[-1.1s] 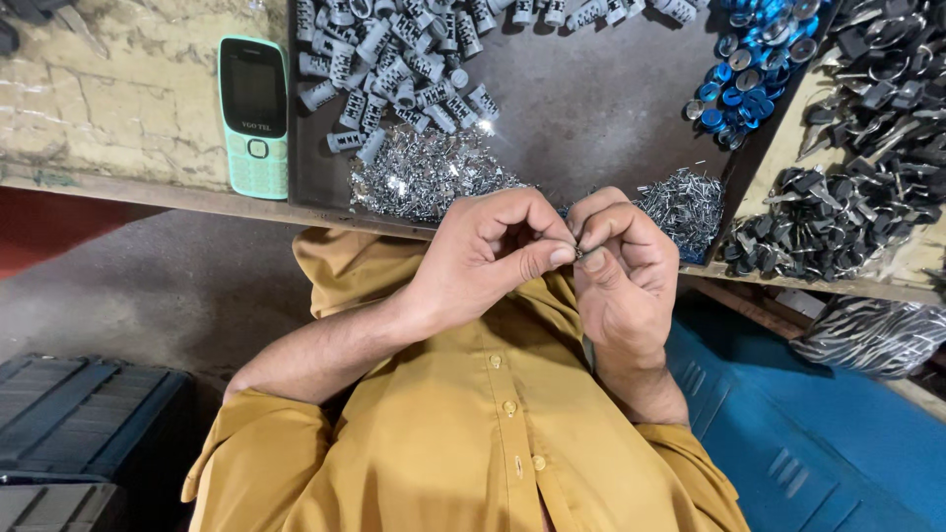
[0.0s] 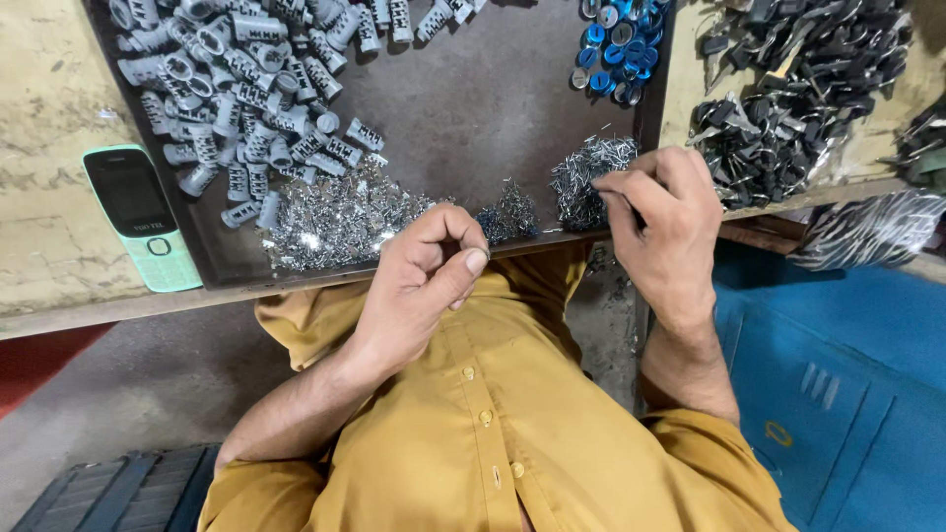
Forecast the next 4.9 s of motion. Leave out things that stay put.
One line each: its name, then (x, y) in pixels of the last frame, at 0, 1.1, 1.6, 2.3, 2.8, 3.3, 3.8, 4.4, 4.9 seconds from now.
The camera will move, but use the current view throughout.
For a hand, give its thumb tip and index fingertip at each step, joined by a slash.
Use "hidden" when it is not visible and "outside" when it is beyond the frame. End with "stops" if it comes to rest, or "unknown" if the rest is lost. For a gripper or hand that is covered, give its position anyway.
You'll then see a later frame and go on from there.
grey lock cylinder: hidden hidden hidden hidden hidden hidden (395, 137) (453, 256) (461, 267)
tiny metal lock part: (486, 253) (485, 255) (488, 256) (498, 254) (485, 256) (453, 254) (388, 252) (440, 253) hidden
thin metal pin: hidden hidden (620, 180) (549, 225) (492, 262) hidden hidden hidden hidden
left hand: (482, 255)/(476, 259) (480, 259)/(474, 262) (481, 260)/(475, 263) (488, 257)/(486, 264) (472, 258)/(472, 262) (444, 258)/(436, 263) (379, 257)/(376, 263) (431, 261)/(421, 259) (456, 265)/(427, 268)
right hand: (612, 191)/(605, 178) (618, 189)/(628, 178) (632, 186)/(635, 180) (526, 263)/(538, 256) (488, 261)/(507, 258) (506, 157)/(516, 140) (411, 153)/(375, 117) (454, 246)/(455, 230) (466, 252)/(465, 246)

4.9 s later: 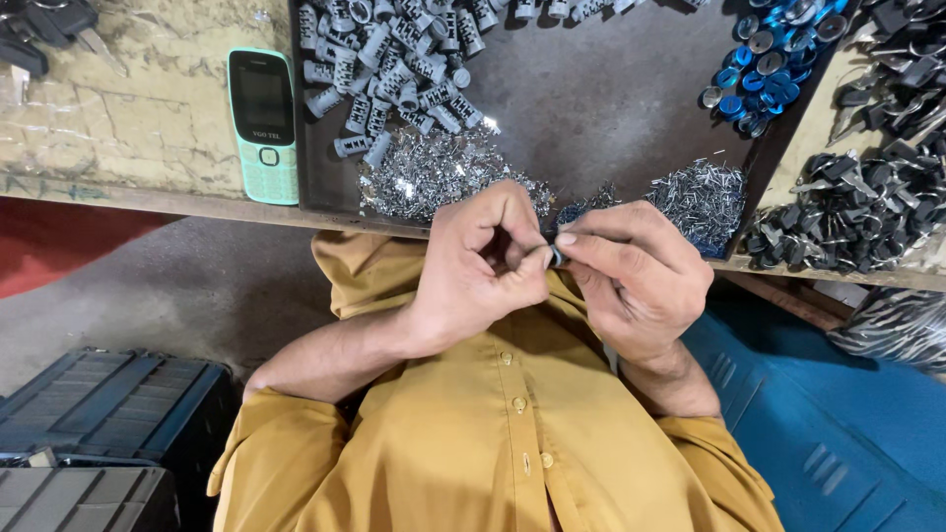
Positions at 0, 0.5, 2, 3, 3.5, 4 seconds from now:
grey lock cylinder: (556, 256) hidden hidden (562, 220) hidden hidden
round blue lock cap: hidden hidden (562, 219) (589, 228) (573, 235) (558, 243)
black-headed key: hidden hidden hidden (669, 247) (608, 266) (579, 239)
left hand: (550, 252)/(522, 248) (543, 231)/(534, 225) (568, 219)/(570, 205) (587, 237)/(593, 211) (551, 271)/(582, 231) (546, 246)/(558, 220)
right hand: (563, 243)/(570, 237) (568, 230)/(585, 204) (569, 267)/(600, 209) (663, 243)/(678, 224) (597, 259)/(615, 242) (571, 257)/(553, 198)

